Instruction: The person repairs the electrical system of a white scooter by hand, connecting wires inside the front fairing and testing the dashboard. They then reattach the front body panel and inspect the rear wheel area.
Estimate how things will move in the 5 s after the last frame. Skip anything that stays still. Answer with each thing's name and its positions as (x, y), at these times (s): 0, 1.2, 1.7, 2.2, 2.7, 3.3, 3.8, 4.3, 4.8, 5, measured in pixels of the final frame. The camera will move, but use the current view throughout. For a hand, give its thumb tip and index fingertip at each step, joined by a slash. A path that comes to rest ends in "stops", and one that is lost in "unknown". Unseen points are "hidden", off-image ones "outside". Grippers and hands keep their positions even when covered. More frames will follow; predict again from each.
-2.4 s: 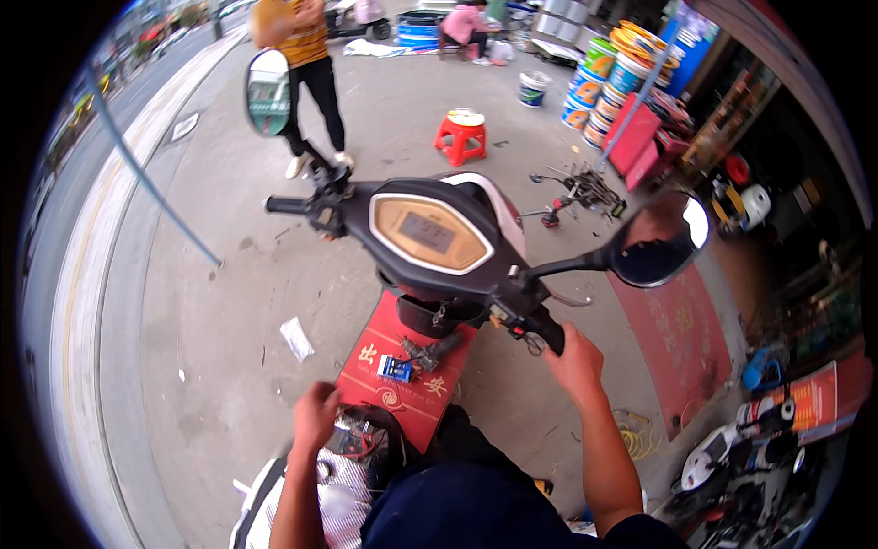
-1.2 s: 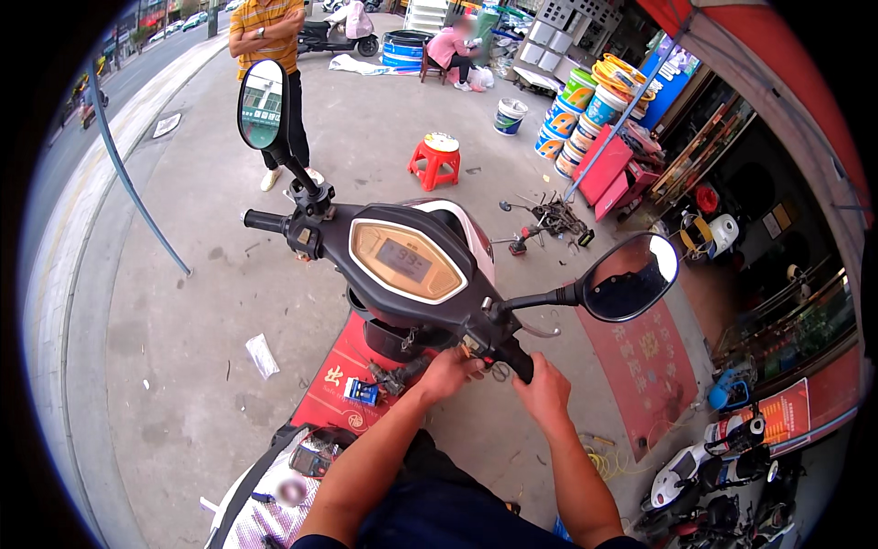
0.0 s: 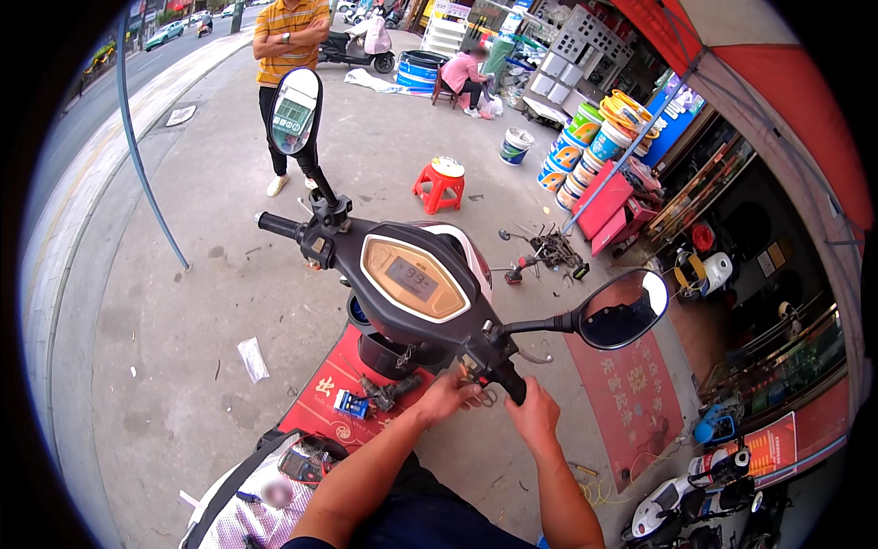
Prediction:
black scooter handlebar with dashboard: (410, 283) (411, 284) (410, 282) (411, 282) (411, 281) (411, 281) (410, 280) (404, 277) (423, 271) (425, 268)

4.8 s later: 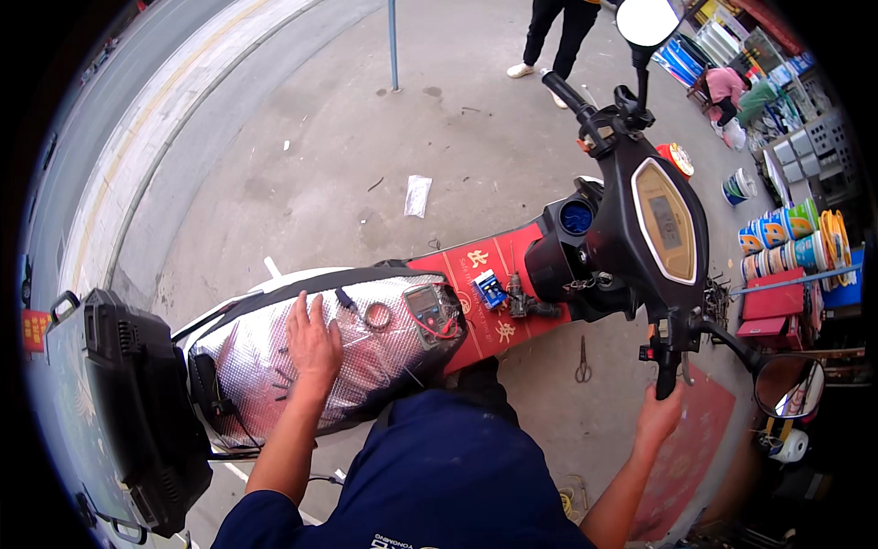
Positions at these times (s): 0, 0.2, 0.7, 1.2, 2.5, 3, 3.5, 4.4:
black scooter handlebar with dashboard: (654, 226) (658, 226) (662, 227) (654, 214) (654, 223) (649, 221) (640, 191) (646, 235)
left hand: (331, 324)/(317, 296) (337, 329)/(321, 305) (340, 329)/(325, 304) (391, 467)/(381, 459) (397, 524)/(401, 522) (404, 526)/(407, 525) (390, 534)/(391, 533) (386, 503)/(387, 499)
right hand: (655, 383)/(669, 384) (657, 380)/(675, 376) (659, 380)/(674, 380) (658, 354)/(678, 352) (672, 317)/(670, 331) (671, 319)/(672, 326) (659, 318)/(662, 312) (661, 327)/(701, 322)

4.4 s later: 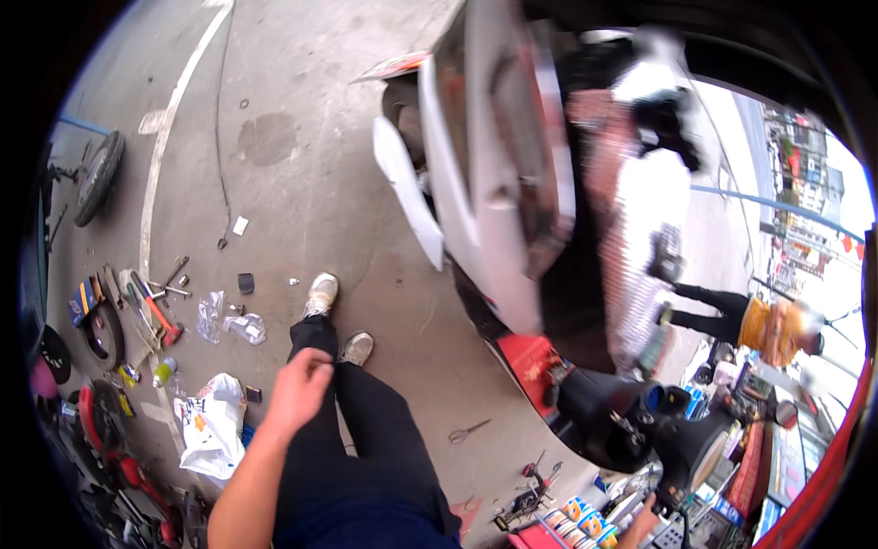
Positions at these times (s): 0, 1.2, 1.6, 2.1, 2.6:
left hand: (326, 369)/(326, 361) (388, 292)/(387, 279) (395, 289)/(392, 276) (394, 288)/(390, 277) (396, 294)/(396, 282)
right hand: (653, 492)/(654, 509) (648, 482)/(649, 508) (639, 482)/(639, 507) (632, 483)/(632, 507) (630, 482)/(629, 505)

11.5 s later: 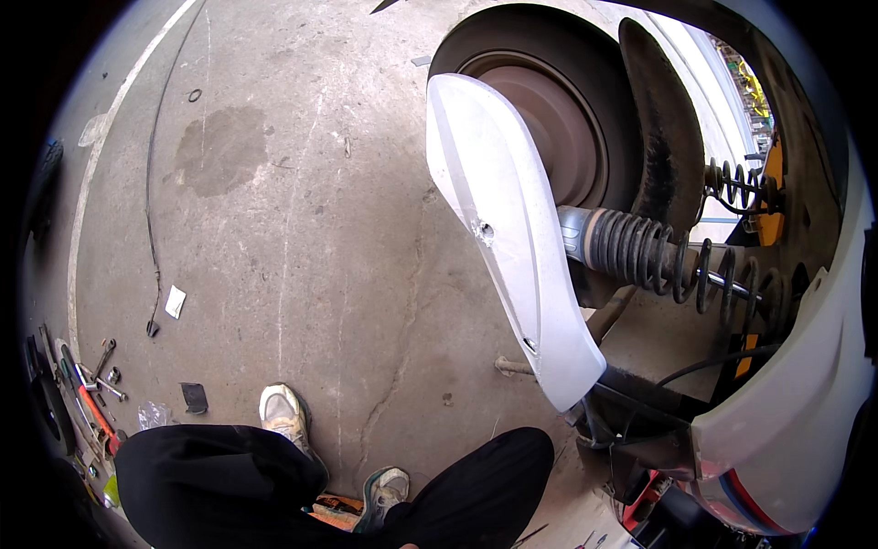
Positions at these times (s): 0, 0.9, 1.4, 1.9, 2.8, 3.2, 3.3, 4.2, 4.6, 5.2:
left hand: outside outside outside (438, 543)/(448, 501) (366, 535)/(362, 514) outside outside unknown

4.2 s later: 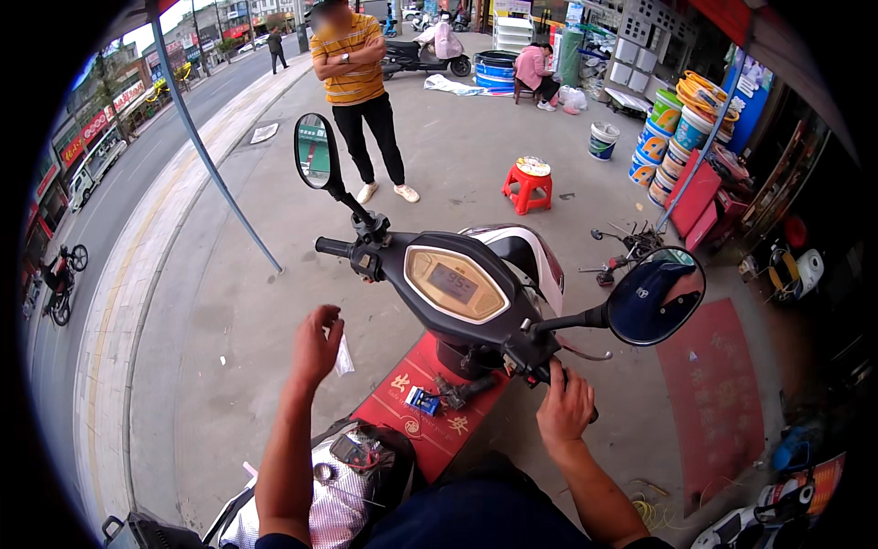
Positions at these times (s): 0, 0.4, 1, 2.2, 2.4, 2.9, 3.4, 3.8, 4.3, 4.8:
left hand: (339, 323)/(335, 314) (347, 233)/(349, 225) (352, 234)/(346, 238) (350, 237)/(350, 234) (349, 236)/(350, 233) (350, 230)/(343, 234) (343, 236)/(341, 233) (360, 386)/(358, 383) (311, 545)/(301, 543) (305, 515)/(290, 511)
right hand: (553, 386)/(557, 358) (543, 404)/(552, 400) (544, 406)/(555, 404) (554, 402)/(571, 380) (552, 402)/(571, 380) (540, 400)/(550, 394) (543, 396)/(554, 388) (539, 393)/(556, 379) (412, 476)/(406, 467) (332, 472)/(329, 468)

